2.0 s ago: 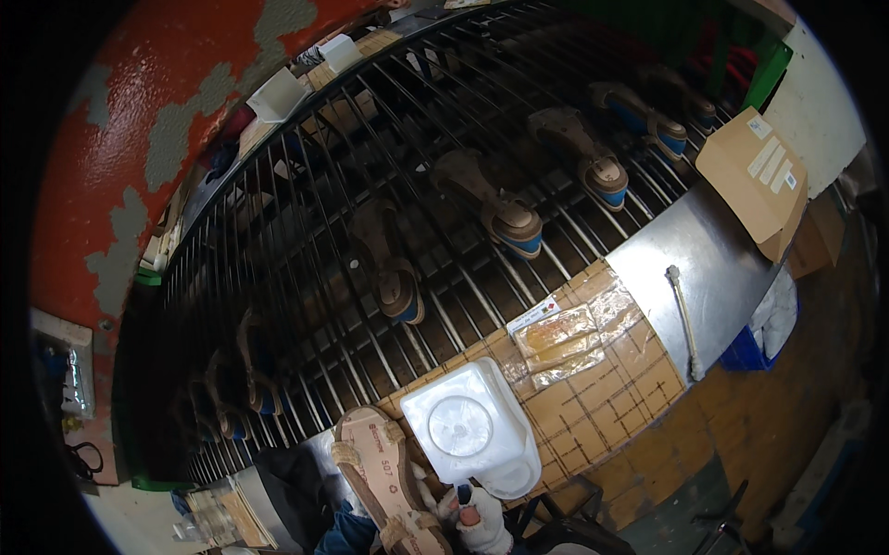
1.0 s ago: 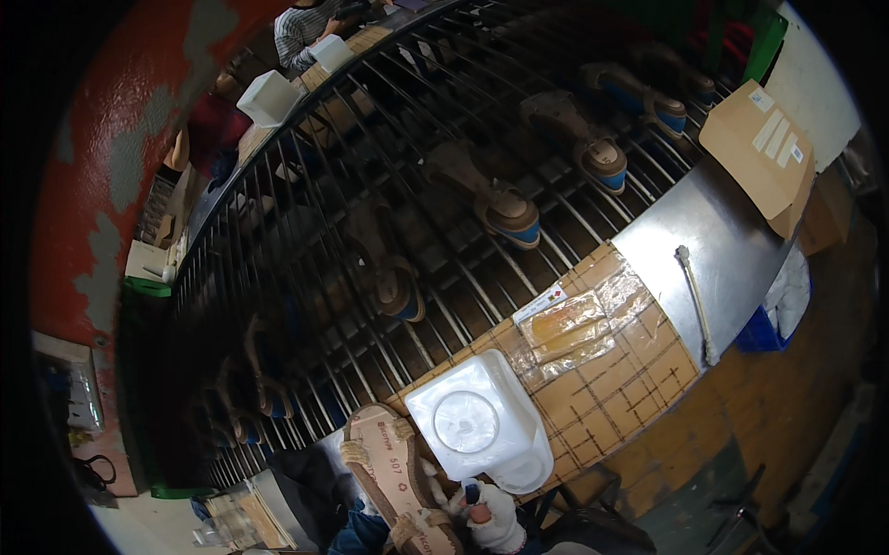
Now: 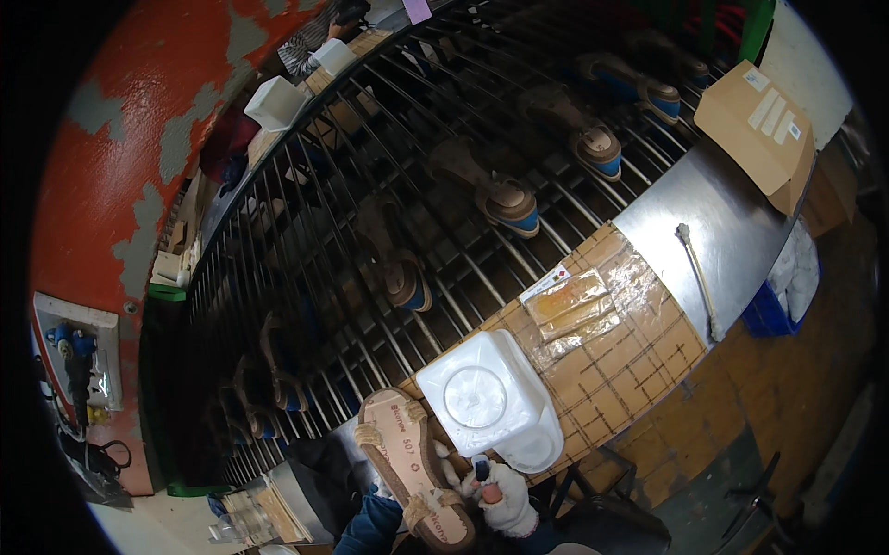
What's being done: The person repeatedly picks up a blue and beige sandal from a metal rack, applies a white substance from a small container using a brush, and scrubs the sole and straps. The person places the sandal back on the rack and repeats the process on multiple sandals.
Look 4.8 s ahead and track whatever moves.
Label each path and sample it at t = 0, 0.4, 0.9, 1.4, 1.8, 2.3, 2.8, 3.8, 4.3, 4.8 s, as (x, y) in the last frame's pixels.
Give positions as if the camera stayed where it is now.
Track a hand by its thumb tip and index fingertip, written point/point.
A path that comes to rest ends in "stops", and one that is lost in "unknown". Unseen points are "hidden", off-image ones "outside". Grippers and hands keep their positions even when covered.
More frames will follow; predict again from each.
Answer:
blue and beige sandal: hidden hidden hidden hidden (417, 466) (460, 425) (296, 543) outside (287, 551) outside
small white brush with dark bristles: (483, 476) (488, 474) (489, 476) (488, 475) (490, 469) (537, 479) (605, 468) (573, 418) (578, 430) outside
right hand: (478, 484)/(471, 483) (474, 484)/(480, 485) (476, 485)/(482, 486) (478, 483)/(481, 485) (480, 478)/(483, 479) (550, 500)/(541, 505) (626, 489)/(632, 480) (602, 432)/(602, 427) (598, 451)/(594, 450) unknown

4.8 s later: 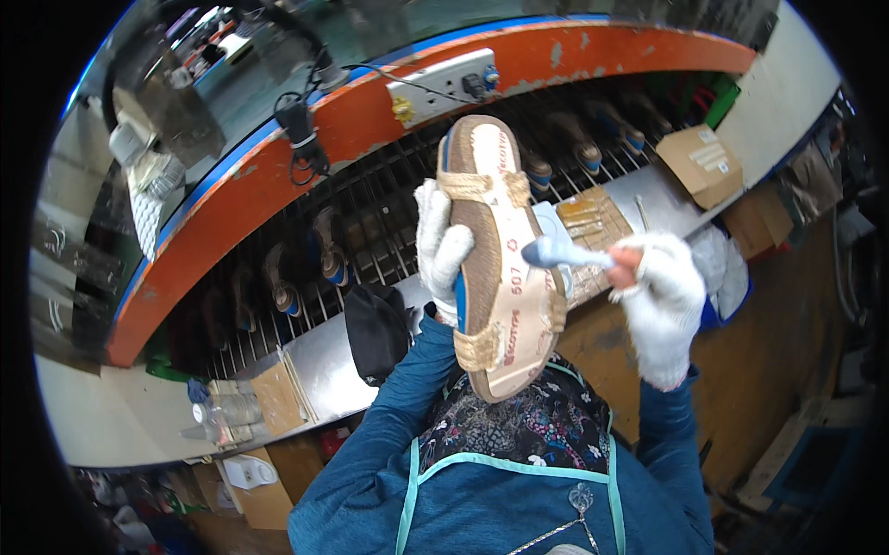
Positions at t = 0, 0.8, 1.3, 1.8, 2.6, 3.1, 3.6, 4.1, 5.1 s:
blue and beige sandal: (500, 257) (486, 275) (481, 270) (484, 258) (486, 256) (474, 251) (468, 248) (469, 246) (465, 254)
small white brush with dark bristles: (572, 255) (528, 214) (532, 272) (536, 310) (540, 245) (537, 298) (517, 246) (523, 284) (508, 309)
left hand: (491, 247)/(455, 233) (484, 274)/(465, 249) (472, 268)/(465, 258) (473, 243)/(462, 231) (472, 237)/(455, 218) (478, 242)/(440, 211) (457, 235)/(439, 209) (470, 239)/(440, 207) (432, 237)/(452, 201)
right hand: (606, 274)/(611, 253) (563, 233)/(565, 208) (561, 280)/(563, 257) (567, 313)/(571, 293) (572, 261)/(577, 246) (561, 313)/(562, 304) (547, 268)/(551, 251) (549, 299)/(552, 287) (546, 309)/(544, 292)

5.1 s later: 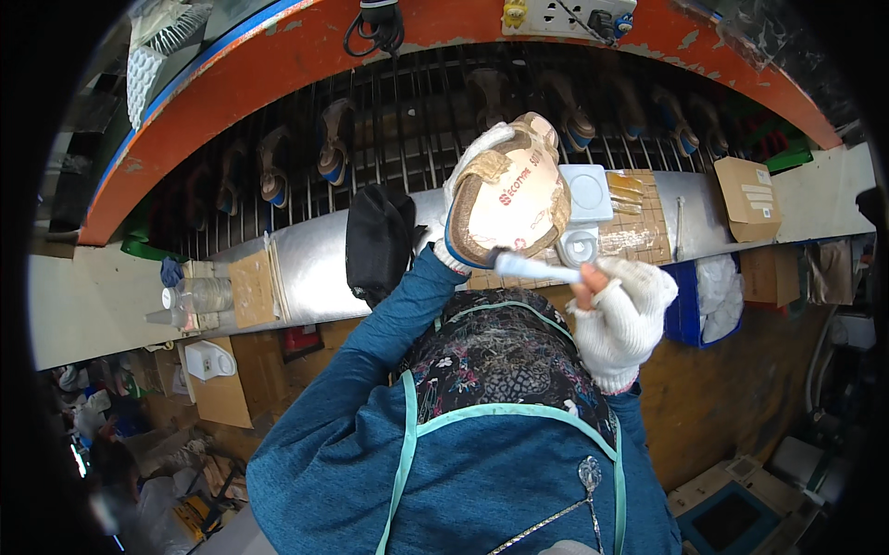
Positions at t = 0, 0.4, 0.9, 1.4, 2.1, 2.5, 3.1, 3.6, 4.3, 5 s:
blue and beige sandal: (506, 191) (496, 198) (484, 212) (392, 218) (462, 204) (546, 219) (531, 216) (529, 207) (525, 207) (483, 191)
small white brush with dark bristles: (539, 269) (548, 269) (544, 300) (596, 269) (585, 234) (582, 196) (574, 181) (561, 215) (548, 280) (535, 264)
left hand: (476, 161)/(508, 130) (470, 168)/(506, 141) (467, 181)/(501, 160) (348, 190)/(403, 165) (414, 159)/(461, 157) (529, 198)/(540, 179) (517, 179)/(531, 175) (507, 145)/(529, 143) (501, 138)/(527, 142) (442, 145)/(475, 140)
right hand: (577, 283)/(586, 268) (576, 280)/(591, 263) (568, 306)/(581, 290) (605, 291)/(608, 290) (599, 256)/(598, 252) (600, 228)/(614, 211) (600, 207)/(609, 188) (586, 237)/(597, 220) (581, 293)/(590, 278) (562, 289)/(571, 284)

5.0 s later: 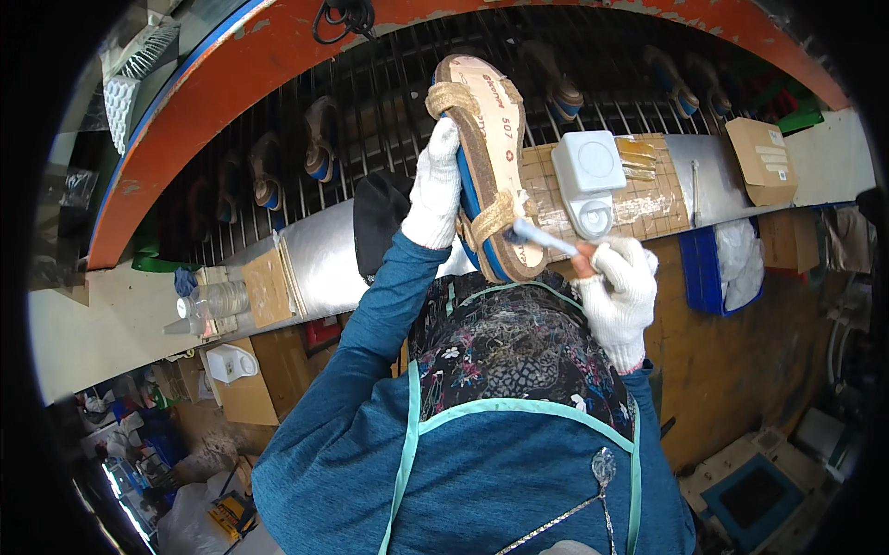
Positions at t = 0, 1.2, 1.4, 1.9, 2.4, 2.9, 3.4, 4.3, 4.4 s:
blue and beige sandal: (486, 166) (514, 162) (514, 170) (527, 184) (501, 187) (470, 174) (396, 141) (374, 126) (374, 122)
small white brush with dark bristles: (546, 239) (540, 276) (542, 262) (591, 178) (536, 136) (516, 103) (526, 148) (518, 180) (525, 185)
left hand: (437, 123)/(472, 115) (451, 87)/(515, 92) (442, 94)/(522, 93) (485, 113)/(520, 124) (483, 142)/(503, 147) (433, 127)/(476, 125) (359, 140)/(409, 131) (384, 122)/(392, 124) (398, 116)/(400, 120)
right hand: (577, 264)/(586, 258) (575, 274)/(584, 260) (577, 267)/(584, 256) (621, 211)/(631, 196) (574, 167)/(579, 149) (537, 125)/(548, 121) (544, 163)/(544, 163) (533, 194)/(522, 207) (538, 203)/(526, 215)

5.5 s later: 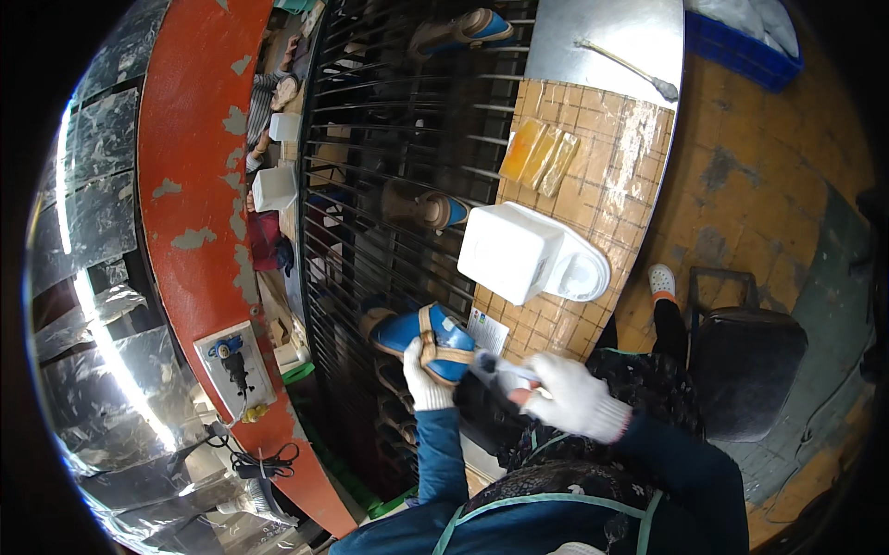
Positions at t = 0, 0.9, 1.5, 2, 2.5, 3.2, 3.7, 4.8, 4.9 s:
small white brush with dark bristles: (503, 373) (547, 305) (539, 354) (616, 264) (601, 253) (621, 256) (429, 488) (392, 452) (415, 462)
blue and beige sandal: (421, 341) (454, 380) (447, 418) (428, 499) (350, 488) (420, 468) (432, 400) (392, 477) (393, 472)
left hand: (414, 339)/(427, 329) (422, 392)/(406, 328) (417, 422)/(434, 369) (424, 552)/(381, 459) (375, 527)/(357, 472) (381, 479)/(369, 434) (361, 415)/(359, 360) (393, 477)/(338, 456) (387, 472)/(338, 451)
right hand: (517, 400)/(532, 379) (542, 424)/(558, 353) (556, 391)/(548, 376) (648, 268)/(648, 262) (630, 248)/(627, 246) (644, 263)/(648, 267) (468, 497)/(425, 508) (420, 458)/(387, 462) (439, 466)/(408, 468)

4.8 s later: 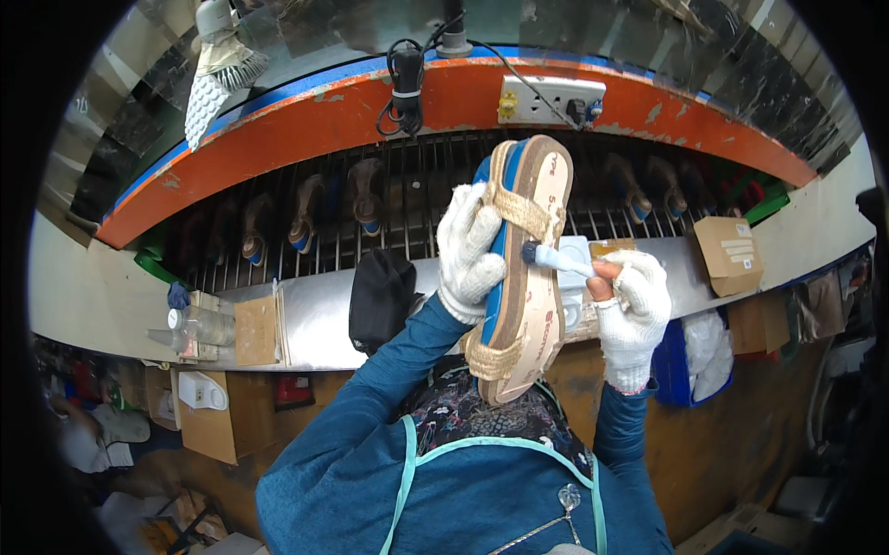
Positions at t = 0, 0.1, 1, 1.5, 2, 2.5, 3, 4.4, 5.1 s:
small white brush with dark bristles: (563, 261) (555, 280) (550, 287) (537, 281) (532, 319) (552, 289) (519, 330) (500, 329) (584, 335)
blue and beige sandal: (521, 268) (518, 266) (510, 260) (503, 256) (500, 254) (510, 253) (502, 245) (485, 255) (428, 267)
left hand: (490, 267)/(491, 204) (484, 258)/(491, 202) (505, 238)/(492, 209) (489, 233)/(486, 211) (489, 231)/(483, 202) (498, 229)/(492, 200) (496, 229)/(485, 193) (468, 229)/(507, 220) (387, 238)/(428, 230)
right hand: (585, 283)/(595, 265) (578, 298)/(589, 280) (571, 310)/(574, 302) (555, 308)/(563, 295) (553, 334)/(556, 325) (568, 317)/(578, 304) (556, 336)/(563, 318) (540, 329)/(550, 314) (593, 355)/(595, 353)

